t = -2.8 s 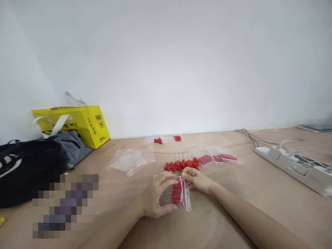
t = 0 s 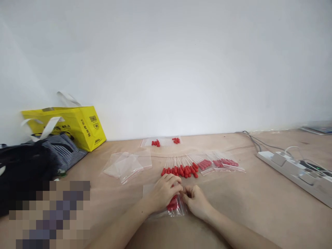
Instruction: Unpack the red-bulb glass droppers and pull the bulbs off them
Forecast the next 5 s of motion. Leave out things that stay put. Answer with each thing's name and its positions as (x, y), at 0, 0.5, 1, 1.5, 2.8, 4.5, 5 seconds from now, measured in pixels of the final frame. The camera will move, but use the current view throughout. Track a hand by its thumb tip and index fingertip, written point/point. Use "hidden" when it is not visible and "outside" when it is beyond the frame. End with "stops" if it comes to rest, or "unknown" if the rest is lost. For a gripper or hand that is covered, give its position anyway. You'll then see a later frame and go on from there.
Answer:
clear zip bag: (167, 204) (167, 204) (168, 199) (167, 200) hidden (158, 205) (158, 205)
bunch of red-bulb glass droppers: hidden hidden (176, 205) (175, 204) (187, 197) (171, 168) (167, 169)
bunch of red-bulb glass droppers: hidden hidden (173, 192) (173, 192) hidden (164, 196) (164, 196)
left hand: (177, 191)/(180, 194) (178, 194)/(178, 198) (169, 219)/(179, 200) (166, 212)/(177, 196) unknown
right hand: (182, 196)/(183, 202) (183, 191)/(182, 196) (183, 197)/(180, 199) (180, 214)/(183, 205) (188, 196)/(189, 192) (181, 202)/(181, 204) (178, 206)/(174, 204)

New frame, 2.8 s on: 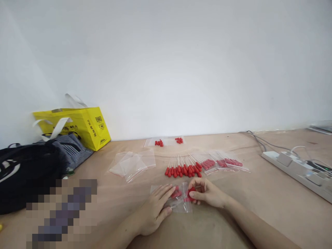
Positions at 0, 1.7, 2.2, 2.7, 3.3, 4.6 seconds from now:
bunch of red-bulb glass droppers: (191, 196) (174, 167) (170, 168) (169, 168) (168, 169) (167, 170)
bunch of red-bulb glass droppers: hidden (168, 193) (168, 193) (168, 193) (168, 193) (170, 202)
right hand: (192, 194)/(193, 190) (185, 200)/(185, 202) (182, 204)/(178, 202) (181, 204)/(179, 201) (181, 205)/(181, 202) (172, 212)/(174, 201)

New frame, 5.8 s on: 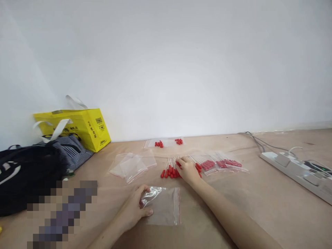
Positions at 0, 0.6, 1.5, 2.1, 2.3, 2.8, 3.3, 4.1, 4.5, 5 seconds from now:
clear zip bag: (162, 205) (140, 173) stops
clear zip bag: (206, 163) (206, 163) (207, 158) (178, 187) (172, 199) (170, 203) (171, 202) (170, 205) (171, 209) (170, 213)
bunch of red-bulb glass droppers: (180, 164) (196, 171) hidden hidden hidden hidden hidden hidden hidden hidden
bunch of red-bulb glass droppers: (208, 165) (208, 165) (194, 177) (183, 185) (177, 199) (174, 202) (175, 202) (176, 206) (176, 205) (176, 210)
left hand: (149, 211)/(149, 194) (133, 165)/(131, 155) (156, 187)/(159, 187) (150, 181)/(155, 177) (167, 206)/(173, 192) (173, 216)/(176, 191) (174, 203)/(180, 190) (178, 194)/(182, 200) (177, 192)/(183, 198) (178, 198)/(182, 205)
right hand: (178, 164)/(175, 164) (194, 171)/(193, 171) (209, 162)/(209, 165) (195, 193)/(196, 194) (189, 207)/(189, 210) (185, 197)/(185, 199) (187, 202)/(186, 204) (190, 201)/(184, 201) (189, 198)/(186, 202) (187, 198)/(185, 206)

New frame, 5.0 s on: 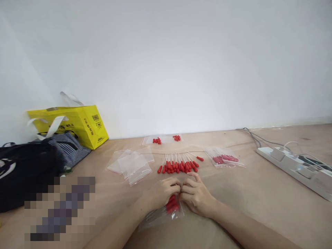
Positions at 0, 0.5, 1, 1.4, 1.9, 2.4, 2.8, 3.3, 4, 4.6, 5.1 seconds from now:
clear zip bag: (165, 207) (171, 202) (173, 198) (171, 199) (171, 199) (173, 198) stops
bunch of red-bulb glass droppers: (172, 204) (175, 199) (178, 196) (177, 198) (179, 199) (183, 195) (189, 196) (195, 194) (204, 191) (209, 163) (197, 162)
left hand: (174, 193)/(178, 199) (172, 215)/(174, 189) (170, 216)/(177, 190) (170, 214)/(176, 187) (171, 213)/(175, 187) stops
right hand: (183, 193)/(181, 200) (189, 198)/(188, 200) (184, 198)/(181, 192) (186, 215)/(180, 193) (183, 212)/(182, 198) (190, 202)/(182, 195) (193, 204)/(189, 199) (193, 201)/(191, 198) (206, 201)/(197, 194) (205, 161)/(204, 162) (196, 160)/(195, 161)

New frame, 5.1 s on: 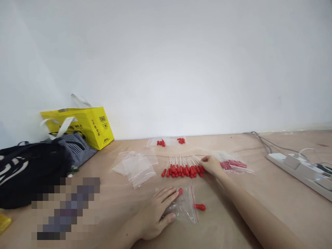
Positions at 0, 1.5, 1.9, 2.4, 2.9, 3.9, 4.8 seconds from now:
clear zip bag: (179, 204) (178, 204) (178, 204) (177, 202) (177, 202) (165, 200) (141, 168)
pair of red-bulb glass droppers: (190, 199) (189, 201) (187, 198) (185, 197) (196, 200) (181, 162) (192, 170)
left hand: (174, 216)/(180, 193) (175, 217)/(179, 194) (176, 219)/(180, 194) (177, 218)/(179, 192) (176, 217)/(174, 189) (158, 208)/(158, 191) (140, 176)/(141, 169)
right hand: (202, 163)/(201, 165) (194, 201)/(189, 202) (184, 199)/(186, 199) (186, 196)/(185, 196) (198, 210)/(194, 199) (178, 163)/(176, 160) (190, 177)/(188, 175)

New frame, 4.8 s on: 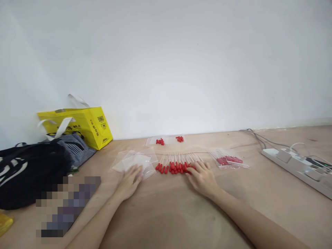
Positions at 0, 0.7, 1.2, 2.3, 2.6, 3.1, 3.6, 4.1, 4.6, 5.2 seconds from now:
clear zip bag: (232, 159) (232, 155) (175, 198) (176, 197) (178, 197) (176, 201) (178, 202) (179, 202) (179, 201) (179, 204)
left hand: (141, 174)/(141, 167) (139, 171)/(141, 164) (149, 179)/(155, 170) (175, 209)/(175, 188) (178, 195)/(182, 186) (185, 184)/(190, 187) (186, 185)/(188, 190) (185, 185)/(187, 193) (187, 185)/(188, 192) (189, 188)/(186, 191)
right hand: (189, 174)/(187, 171) (237, 155)/(235, 155) (194, 205)/(194, 210) (192, 197)/(195, 198) (190, 199)/(195, 202) (191, 202)/(194, 203) (192, 191)/(193, 200) (195, 190)/(194, 197) (191, 189)/(193, 199) (193, 191)/(193, 197)

